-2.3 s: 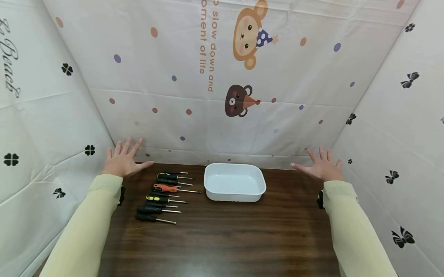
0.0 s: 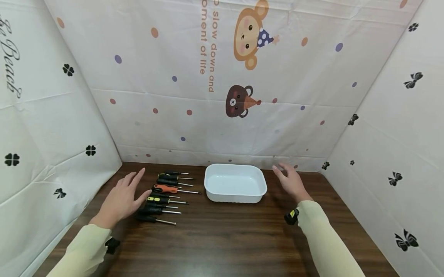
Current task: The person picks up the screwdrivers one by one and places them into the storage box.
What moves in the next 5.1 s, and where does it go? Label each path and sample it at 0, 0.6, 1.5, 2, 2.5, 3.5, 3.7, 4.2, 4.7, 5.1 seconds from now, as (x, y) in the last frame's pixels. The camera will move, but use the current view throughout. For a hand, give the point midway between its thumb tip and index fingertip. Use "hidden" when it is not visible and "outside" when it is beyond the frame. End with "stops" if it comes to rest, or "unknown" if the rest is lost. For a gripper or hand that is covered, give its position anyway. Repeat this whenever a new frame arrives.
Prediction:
left hand: (145, 182) (144, 190) (145, 206) (144, 216) (144, 218) (145, 224) stops
right hand: (279, 166) (273, 169) (266, 177) (265, 180) stops

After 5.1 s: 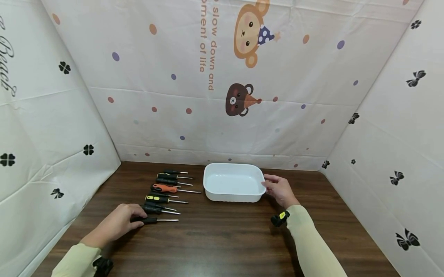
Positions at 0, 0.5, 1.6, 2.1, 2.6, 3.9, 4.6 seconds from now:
small black-handled screwdriver: (155, 220) (156, 219) (167, 209) (174, 200) (184, 190) (208, 174) (220, 173)
left hand: (144, 225) (146, 223) (157, 211) (164, 203) (175, 193) (202, 176) (214, 174)

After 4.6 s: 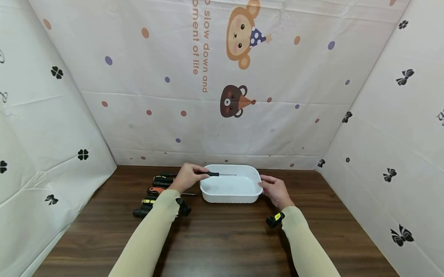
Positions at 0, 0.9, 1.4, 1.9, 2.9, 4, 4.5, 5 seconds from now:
small black-handled screwdriver: (216, 174) (225, 175) (226, 176) (226, 178) (227, 182) stops
left hand: (210, 176) (220, 175) (221, 176) (222, 178) (220, 185) (219, 185) (222, 182) (221, 180)

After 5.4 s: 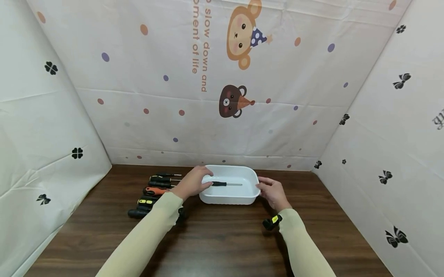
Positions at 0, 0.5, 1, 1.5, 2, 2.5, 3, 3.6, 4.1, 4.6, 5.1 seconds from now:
screwdriver with thick black handle: (144, 214) (144, 214) (144, 214) (144, 214) (144, 214) (144, 214) (144, 214) (144, 214) (143, 220) (146, 220) (149, 222)
left hand: (213, 182) (202, 187) (193, 195) (180, 199) (167, 205) (157, 214) (147, 215) (140, 215) (141, 217) (141, 221) (141, 222)

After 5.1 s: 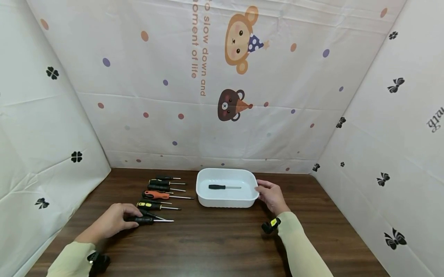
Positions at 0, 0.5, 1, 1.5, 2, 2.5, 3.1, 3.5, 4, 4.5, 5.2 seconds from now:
screwdriver with thick black handle: (149, 221) (156, 214) (166, 204) (176, 197) (185, 190) (192, 186) (198, 183) (203, 182) (209, 182) (213, 182) (220, 183)
left hand: (140, 225) (145, 219) (154, 210) (164, 201) (172, 195) (179, 190) (187, 186) (193, 185) (199, 184) (205, 184) (214, 185)

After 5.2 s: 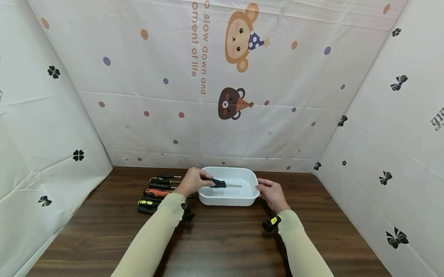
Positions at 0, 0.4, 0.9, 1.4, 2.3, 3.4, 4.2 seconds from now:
left hand: (215, 183) (220, 184) (221, 186) (220, 191) (217, 192) (216, 189) (212, 186)

